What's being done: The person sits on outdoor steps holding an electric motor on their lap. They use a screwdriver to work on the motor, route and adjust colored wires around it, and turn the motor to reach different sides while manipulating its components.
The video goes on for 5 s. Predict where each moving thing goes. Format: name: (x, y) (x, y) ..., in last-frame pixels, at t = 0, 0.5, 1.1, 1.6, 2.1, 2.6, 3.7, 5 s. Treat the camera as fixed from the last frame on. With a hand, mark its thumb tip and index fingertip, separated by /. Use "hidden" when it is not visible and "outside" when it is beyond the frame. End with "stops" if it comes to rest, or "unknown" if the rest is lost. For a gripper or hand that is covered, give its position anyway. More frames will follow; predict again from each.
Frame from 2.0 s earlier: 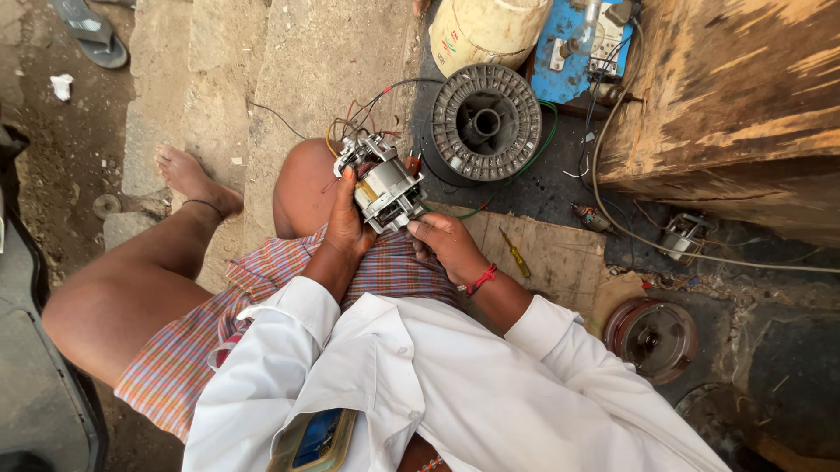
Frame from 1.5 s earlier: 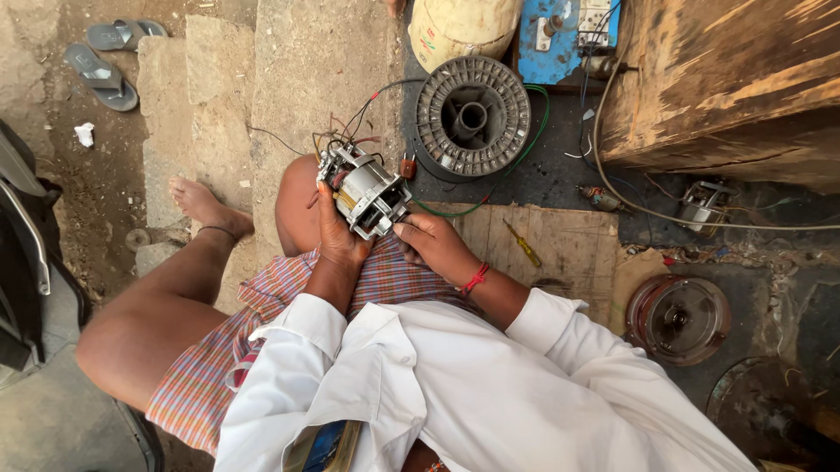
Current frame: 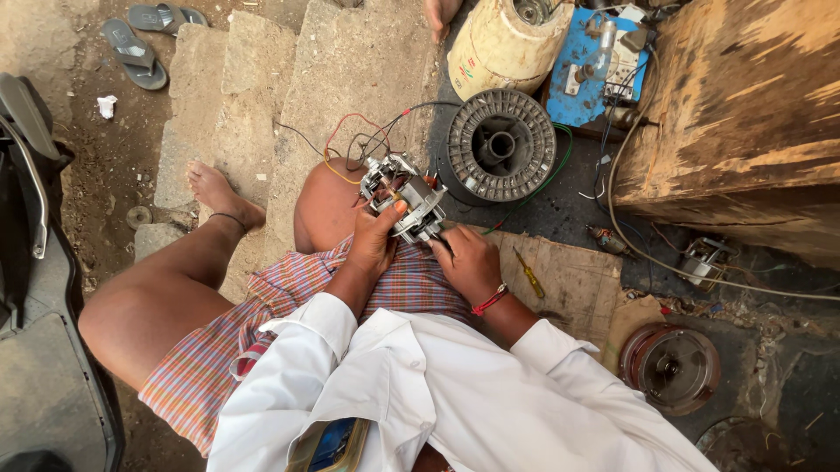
silver electric motor with colored wires: (404, 199) (405, 200) (416, 209) (414, 207) (414, 204) (413, 205) (413, 210) (424, 218)
left hand: (401, 204)/(399, 183) (403, 209)/(403, 189) (423, 225)/(400, 180) (417, 220)/(401, 185) (417, 214)/(399, 182) (413, 210)/(410, 187) (412, 220)/(409, 191) (428, 228)/(412, 189)
right hand: (432, 243)/(444, 243) (432, 243)/(441, 247) (432, 247)/(426, 253) (432, 246)/(426, 253) (433, 246)/(427, 254) (433, 247)/(429, 257) (463, 241)/(456, 240) (463, 182)/(459, 180)

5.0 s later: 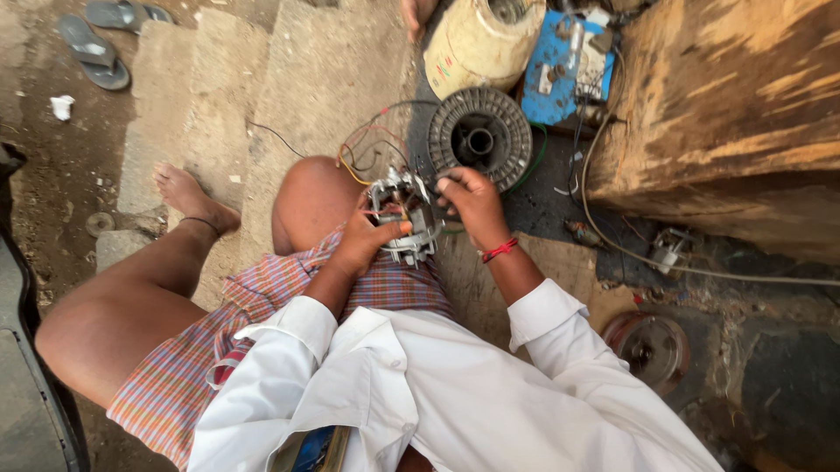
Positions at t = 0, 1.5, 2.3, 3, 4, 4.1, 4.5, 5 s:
silver electric motor with colored wires: (404, 216) (404, 211) (404, 211) (404, 212) (414, 218) (414, 219) (409, 217) (390, 204)
yellow screwdriver: hidden (431, 205) (425, 201) (421, 205) (439, 214) (441, 215) (449, 219) (460, 241)
left hand: (409, 226)/(391, 188) (415, 221)/(395, 188) (417, 222)/(394, 186) (423, 226)/(396, 190) (437, 231)/(402, 191) (437, 231)/(400, 189) (425, 223)/(397, 185) (385, 201)/(382, 184)
right hand: (442, 180)/(438, 178) (439, 211)/(436, 198) (428, 207)/(431, 198) (424, 213)/(434, 213) (435, 222)/(444, 219) (434, 223)/(442, 219) (456, 226)/(463, 216) (473, 250)/(469, 245)

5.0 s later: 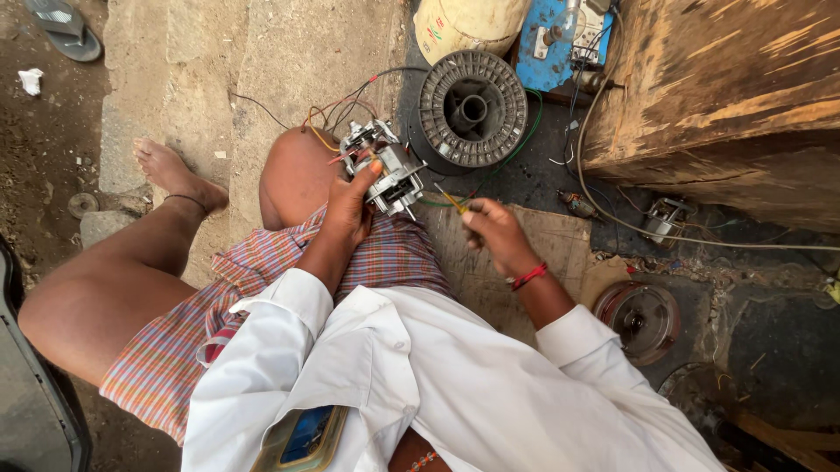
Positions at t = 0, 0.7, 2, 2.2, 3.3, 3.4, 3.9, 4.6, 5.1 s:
silver electric motor with colored wires: (382, 168) (371, 168) (361, 165) (361, 164) (362, 161) (363, 161) (360, 158) stops
yellow screwdriver: (455, 205) (490, 245) (417, 193) (415, 194) (416, 190) (418, 190) (423, 189) (413, 179) (414, 169)
left hand: (377, 164)/(373, 147) (351, 167)/(364, 149) (330, 153)/(354, 142) (332, 154)/(354, 142) (339, 154)/(361, 144) (344, 156)/(359, 144) stops
right hand: (468, 215)/(464, 211) (488, 246)/(495, 239) (426, 209)/(423, 194) (424, 208)/(421, 197) (422, 205)/(417, 201) (424, 203)/(421, 198) (421, 197)/(427, 187) (415, 189)/(417, 191) (417, 185)/(425, 176)

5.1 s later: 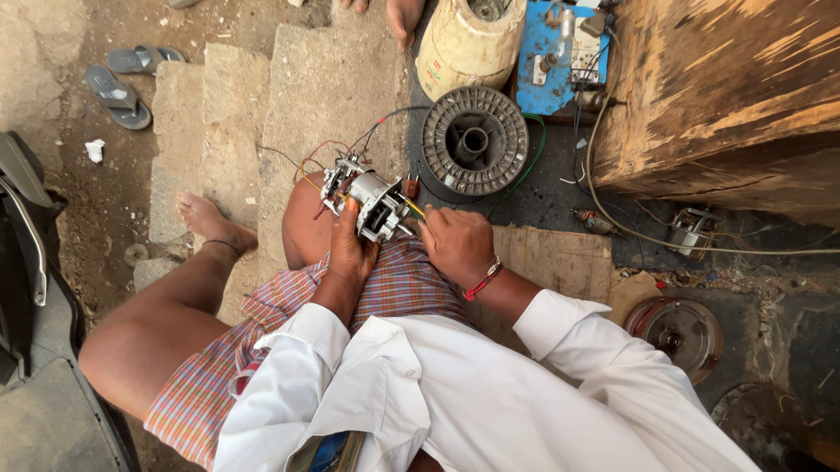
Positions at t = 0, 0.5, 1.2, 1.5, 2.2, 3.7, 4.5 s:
silver electric motor with colored wires: (366, 199) (370, 201) (367, 197) (365, 197) (368, 199) (391, 204) (406, 212)
yellow screwdriver: (416, 210) (417, 212) (414, 202) (414, 209) (414, 203) (464, 203) (422, 189)
left hand: (349, 197)/(362, 187) (353, 200)/(359, 183) (350, 192)/(361, 182) (345, 194)/(359, 182) (351, 196)/(357, 183) (401, 207)/(385, 188) (420, 215)/(393, 184)
right hand: (420, 224)/(427, 215) (431, 223)/(427, 226) (423, 215)/(426, 209) (417, 220)/(421, 217) (423, 217)/(424, 215) (467, 220)/(468, 210) (429, 198)/(425, 190)

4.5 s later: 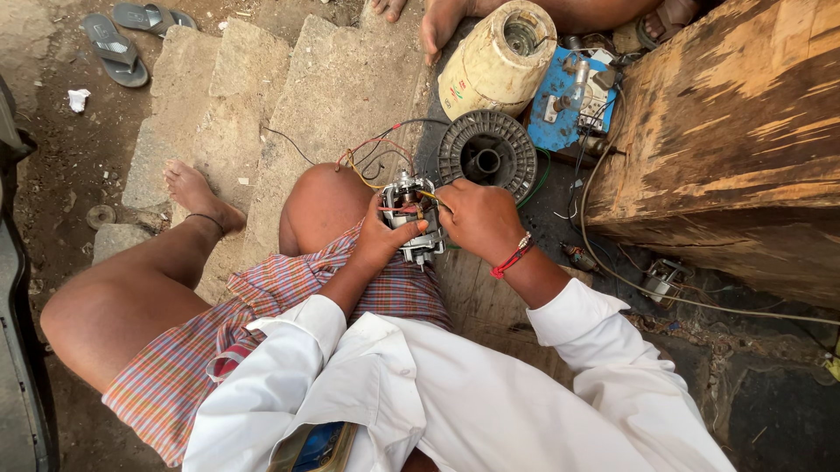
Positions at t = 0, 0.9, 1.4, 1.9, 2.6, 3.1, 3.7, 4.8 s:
right hand: (442, 208)/(439, 200) (449, 208)/(451, 206) (449, 205)/(450, 202) (462, 206)/(457, 196) (451, 203)/(449, 198) (454, 204)/(451, 199) (453, 205)/(453, 202) (452, 211)/(453, 208)

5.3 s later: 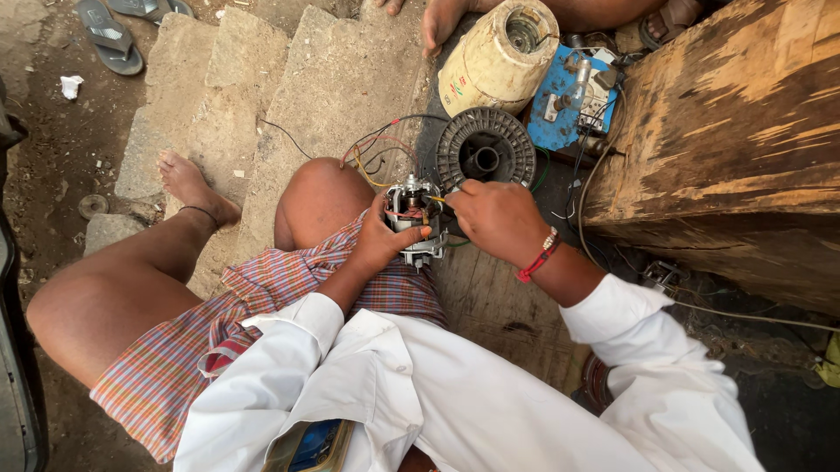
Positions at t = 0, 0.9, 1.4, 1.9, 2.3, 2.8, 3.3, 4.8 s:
silver electric motor with colored wires: (415, 222) (413, 222) (405, 220) (407, 216) (410, 214) (414, 205) (404, 203) (359, 242)
yellow screwdriver: (440, 199) (450, 222) (468, 226) (445, 250) (444, 248) (446, 233) (448, 231) (396, 221)
left hand: (427, 232)/(404, 194) (425, 239)/(397, 194) (397, 235)/(394, 194) (403, 238)/(386, 176) (408, 238)/(389, 172) (431, 220)/(404, 179) (422, 218)/(407, 191) (323, 254)/(371, 214)
right hand: (460, 215)/(455, 207) (452, 232)/(456, 214) (463, 224)/(453, 220) (447, 246)/(425, 223) (452, 241)/(425, 229) (448, 234)/(429, 218) (412, 248)/(434, 202) (411, 247)/(423, 244)

